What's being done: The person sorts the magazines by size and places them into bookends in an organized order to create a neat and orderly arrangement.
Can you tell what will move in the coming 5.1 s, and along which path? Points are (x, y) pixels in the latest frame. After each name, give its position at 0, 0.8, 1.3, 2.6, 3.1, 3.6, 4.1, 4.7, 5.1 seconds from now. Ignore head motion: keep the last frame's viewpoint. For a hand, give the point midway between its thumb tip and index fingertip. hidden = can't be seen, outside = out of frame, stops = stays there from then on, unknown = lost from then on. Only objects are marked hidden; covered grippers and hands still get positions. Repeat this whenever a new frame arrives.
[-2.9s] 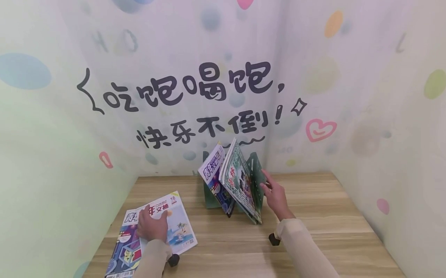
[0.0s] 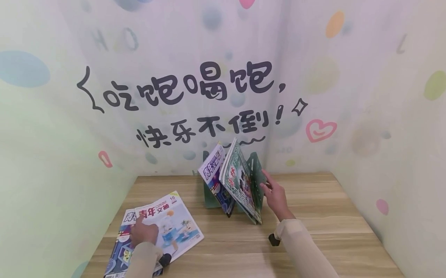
white magazine with red title and island picture: (169, 227) (172, 219) (172, 212) (168, 206) (175, 199) (188, 191) (193, 189) (197, 189) (201, 189)
left hand: (147, 221) (153, 206) (153, 198) (148, 192) (153, 186) (167, 182) (175, 181) (180, 181) (183, 181)

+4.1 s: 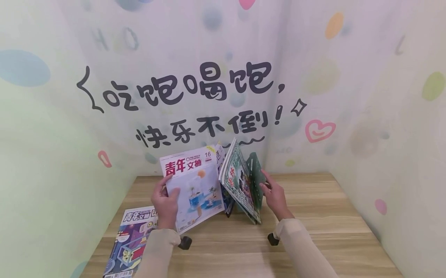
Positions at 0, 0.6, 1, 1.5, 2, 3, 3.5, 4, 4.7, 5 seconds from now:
white magazine with red title and island picture: (193, 189) (196, 189) (200, 189) (205, 191) (206, 187) (209, 178) (208, 174) (212, 170) (218, 174) (218, 175)
left hand: (174, 181) (179, 181) (183, 180) (188, 182) (191, 182) (197, 183) (197, 179) (202, 179) (208, 181) (210, 182)

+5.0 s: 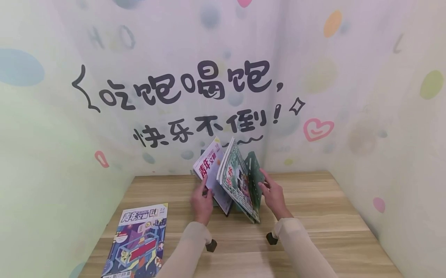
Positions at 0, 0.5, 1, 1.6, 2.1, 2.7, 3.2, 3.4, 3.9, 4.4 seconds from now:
left hand: (208, 181) (210, 183) (211, 184) (208, 188) (197, 191) (177, 194) (166, 197) (162, 198) (152, 204) (145, 210)

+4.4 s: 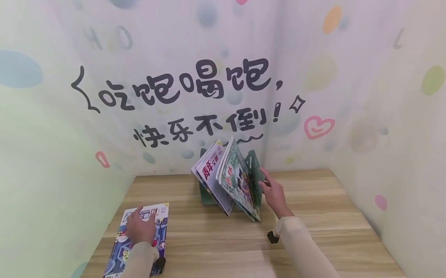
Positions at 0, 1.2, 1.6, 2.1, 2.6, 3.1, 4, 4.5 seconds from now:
purple illustrated magazine: (137, 242) (137, 242) (137, 242) (137, 240) (141, 240) (147, 240) (155, 234) (160, 229)
left hand: (146, 210) (135, 223) (135, 224) (134, 225) (132, 228) (131, 225) (142, 213) (145, 209)

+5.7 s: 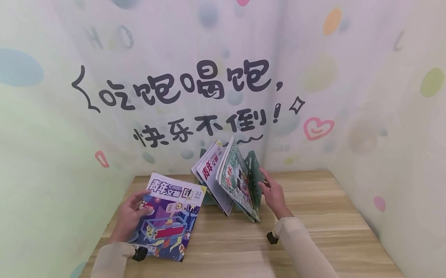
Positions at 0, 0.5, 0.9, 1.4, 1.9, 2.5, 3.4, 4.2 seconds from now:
purple illustrated magazine: (169, 217) (174, 209) (178, 203) (187, 192) (194, 186) (197, 182) (200, 183) (200, 176)
left hand: (152, 197) (158, 192) (163, 186) (172, 180) (176, 175) (178, 171) (184, 172) (188, 171)

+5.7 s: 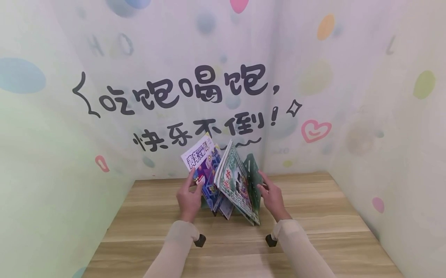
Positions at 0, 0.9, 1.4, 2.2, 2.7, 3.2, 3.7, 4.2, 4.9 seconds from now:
purple illustrated magazine: (206, 172) (212, 175) (216, 178) (217, 183) (218, 184) (218, 186) stops
left hand: (198, 174) (206, 179) (208, 181) (212, 186) (214, 186) (214, 191) (211, 191) (214, 184) (220, 182)

